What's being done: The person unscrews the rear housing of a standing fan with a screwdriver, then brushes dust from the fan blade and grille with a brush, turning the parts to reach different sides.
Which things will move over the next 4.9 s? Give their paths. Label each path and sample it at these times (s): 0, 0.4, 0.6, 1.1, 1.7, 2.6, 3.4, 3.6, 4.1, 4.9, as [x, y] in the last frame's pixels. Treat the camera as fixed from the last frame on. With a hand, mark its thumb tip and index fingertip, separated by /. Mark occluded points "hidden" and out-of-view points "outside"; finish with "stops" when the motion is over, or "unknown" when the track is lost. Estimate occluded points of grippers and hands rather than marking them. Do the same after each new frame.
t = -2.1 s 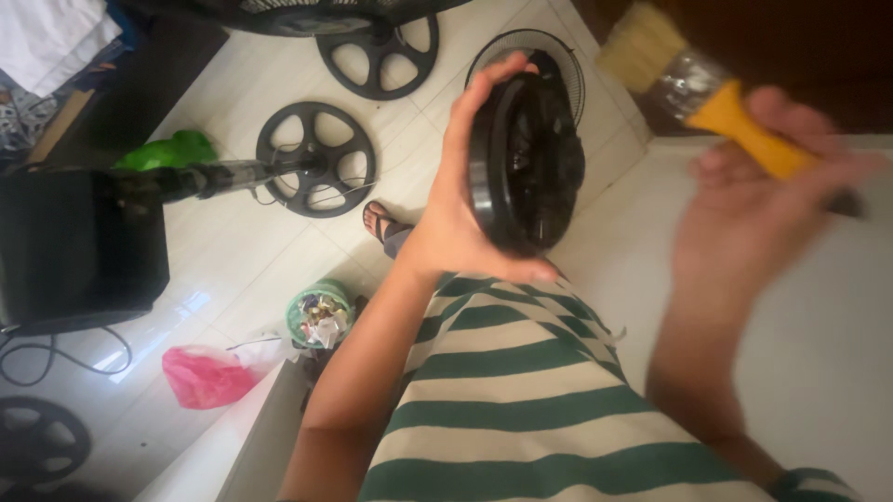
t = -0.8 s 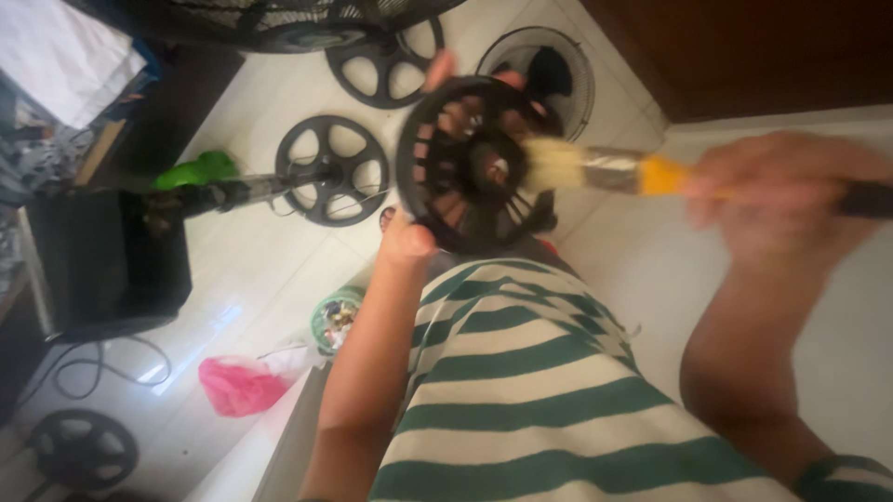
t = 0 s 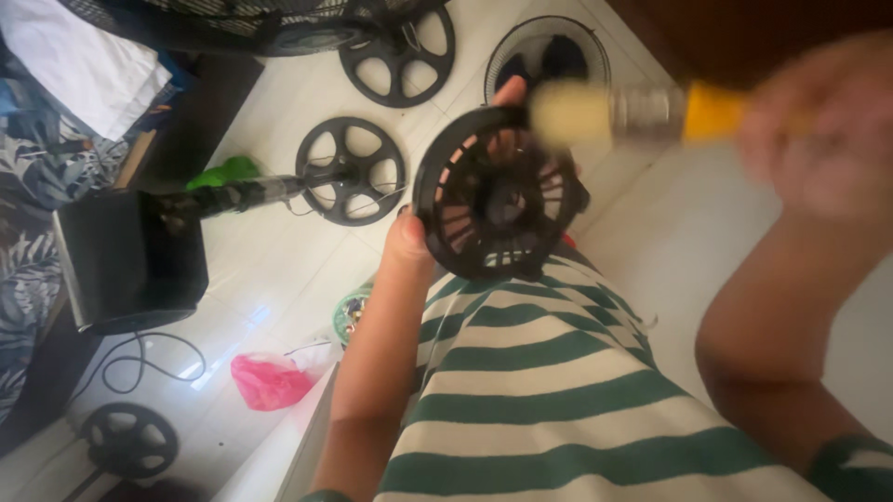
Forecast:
yellow-handled paintbrush: [712, 112] [646, 114] [622, 120] [588, 205] [703, 162] [834, 87] [815, 78] [750, 102] [837, 151] outside
round black slotted motor cover: [500, 195] [508, 193] [507, 186] [492, 139] [489, 98] [481, 120] [597, 132] [633, 150] [683, 151] [586, 181]
left hand: [410, 227]/[467, 170] [424, 199]/[490, 157] [428, 192]/[491, 155] [417, 180]/[469, 137] [415, 155]/[471, 81] [347, 111]/outside [631, 206]/[561, 36] [664, 214]/[623, 42] [589, 302]/[528, 44] [588, 338]/[554, 89]
right hand: [863, 121]/[808, 130] [817, 99]/[767, 112] [791, 87]/[737, 102] [719, 221]/[688, 210] [812, 178]/[776, 183] outside outside/[889, 118] [793, 162]/[798, 125] [811, 135]/[851, 148] outside

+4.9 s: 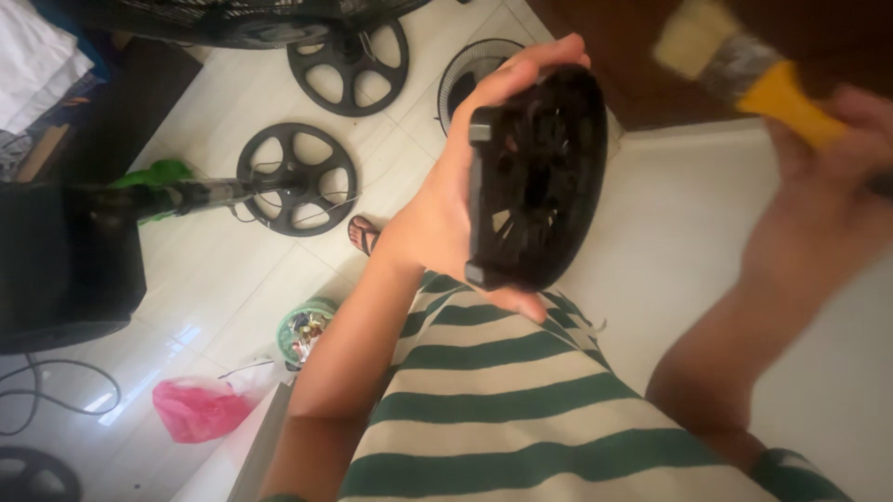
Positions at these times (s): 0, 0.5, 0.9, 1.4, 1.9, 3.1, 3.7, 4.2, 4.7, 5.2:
yellow-handled paintbrush: [779, 95] [753, 189] [821, 162] [811, 154] [644, 124] [684, 105] [680, 125] [697, 177] [633, 218] [587, 187]
round black slotted motor cover: [537, 179] [532, 169] [494, 159] [473, 155] [508, 150] [516, 154] [508, 129] [507, 132] [513, 147] [506, 158]
left hand: [539, 322]/[512, 95] [542, 305]/[525, 89] [470, 315]/[473, 20] [389, 63]/[476, 2] [477, 275]/[480, 3] [516, 279]/[489, 32] [526, 260]/[472, 27] [485, 280]/[471, 12] [436, 271]/[510, 22] [450, 271]/[527, 48]
right hand: [813, 160]/[814, 129] [787, 229]/[779, 207] [841, 189]/[833, 176] [800, 204]/[800, 184] [709, 192]/[713, 159] [748, 129]/[744, 125] [743, 122]/[730, 121] [801, 160]/[755, 166] [721, 196]/[715, 182] [692, 164]/[681, 155]

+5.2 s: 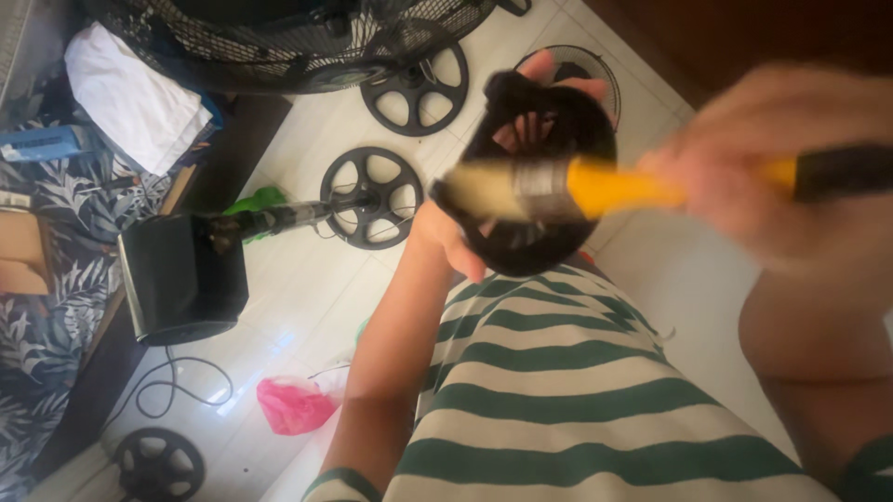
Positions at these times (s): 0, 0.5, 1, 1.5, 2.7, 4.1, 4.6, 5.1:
yellow-handled paintbrush: [621, 187] [657, 148] [692, 139] [654, 85] [602, 51] [499, 136] [442, 69] [376, 68]
round black slotted motor cover: [530, 167] [541, 175] [537, 158] [537, 120] [499, 67] [433, 147] [372, 169] [374, 159]
left hand: [479, 275]/[548, 61] [493, 272]/[544, 72] [508, 255]/[540, 62] [504, 176]/[535, 47] [474, 46]/[504, 31] [385, 161]/[415, 127] [327, 206]/[343, 149] [323, 185]/[355, 133]
right hand: [734, 154]/[720, 147] [777, 114]/[749, 119] [780, 125]/[758, 148] [710, 55]/[698, 75] [643, 20]/[623, 41] [475, 121]/[465, 126] [461, 11]/[439, 44] [421, 54]/[411, 52]

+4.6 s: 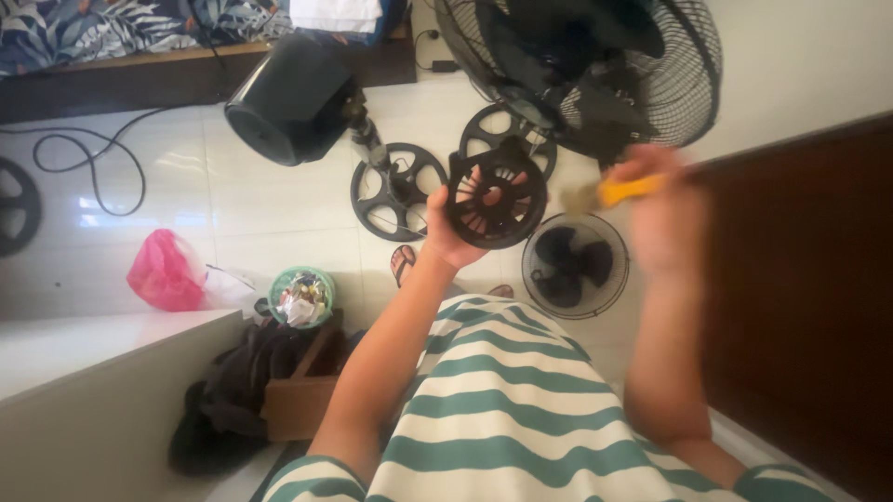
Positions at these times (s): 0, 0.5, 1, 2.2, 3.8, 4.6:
yellow-handled paintbrush: [625, 188] [616, 148] [646, 295] [467, 219] hidden [366, 215]
round black slotted motor cover: [495, 195] [505, 190] [570, 244] [325, 237] [213, 9] [213, 9]
black cup-shaped rear motor housing: [290, 102] [290, 102] [290, 102] [290, 102] [290, 102] [295, 121]
left hand: [441, 185]/[491, 162] [456, 169]/[512, 161] [573, 290]/[572, 193] [310, 226]/[317, 224] [231, 27]/[241, 35] [327, 116]/[342, 163]
right hand: [687, 171]/[635, 172] [671, 174]/[642, 162] [639, 258]/[624, 251] [435, 194]/[436, 196] [361, 251]/[360, 259] [345, 188]/[370, 214]

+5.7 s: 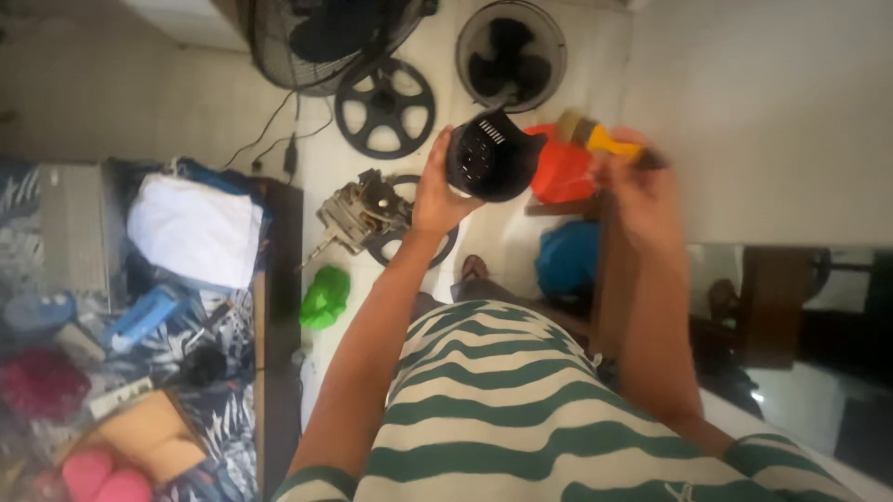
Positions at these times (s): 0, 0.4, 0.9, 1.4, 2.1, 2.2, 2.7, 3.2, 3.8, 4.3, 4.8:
yellow-handled paintbrush: [607, 141] [633, 146] [614, 114] [766, 120] [612, 162] [596, 147] [538, 120] [546, 123] [578, 127] [610, 120] [587, 115]
black cup-shaped rear motor housing: [493, 156] [552, 185] [583, 188] [526, 173] [466, 134] [465, 131] [455, 112] [454, 112] [476, 112] [497, 110] [500, 97]
left hand: [486, 196]/[445, 132] [532, 206]/[493, 159] [527, 219]/[493, 147] [542, 245]/[492, 129] [502, 176]/[433, 103] [498, 173]/[431, 105] [481, 148]/[423, 86] [471, 143]/[421, 77] [492, 155]/[438, 82] [503, 158]/[451, 83] [506, 140]/[454, 66]
right hand: [617, 161]/[615, 138] [649, 184]/[653, 156] [638, 169]/[615, 146] [801, 168]/[786, 140] [637, 179]/[649, 162] [615, 167]/[626, 153] [561, 135]/[567, 123] [567, 130]/[568, 126] [594, 132]/[591, 128] [642, 133]/[634, 122] [621, 125]/[616, 115]

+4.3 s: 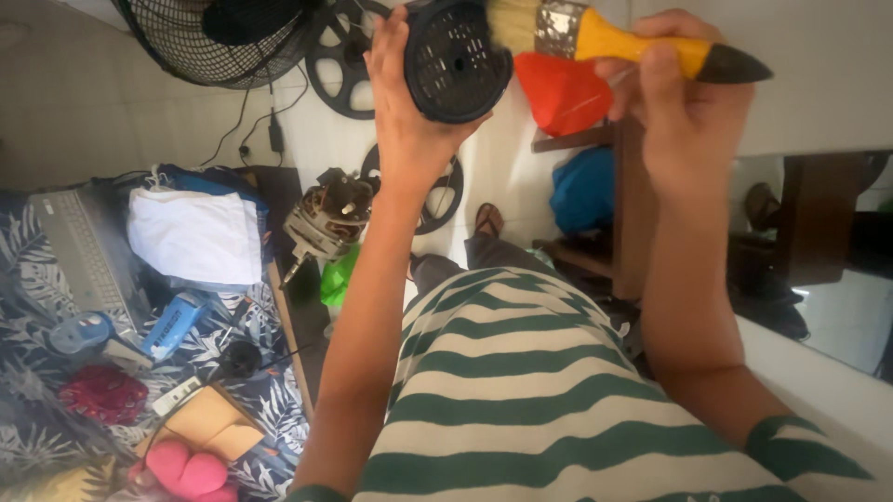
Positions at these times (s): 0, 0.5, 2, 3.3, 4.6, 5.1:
yellow-handled paintbrush: [611, 40] [580, 39] [522, 37] [544, 40] [530, 44] [516, 48]
black cup-shaped rear motor housing: [458, 60] [459, 44] [446, 40] [440, 30] stops
left hand: [486, 108]/[399, 29] [486, 85]/[398, 4] [470, 84]/outside [460, 84]/outside [470, 99]/outside [465, 90]/outside
right hand: [656, 52]/[644, 37] [627, 45]/[619, 31] [540, 23]/[534, 31] [563, 26]/[554, 32] [553, 36]/[551, 30] [543, 49]/[540, 38]

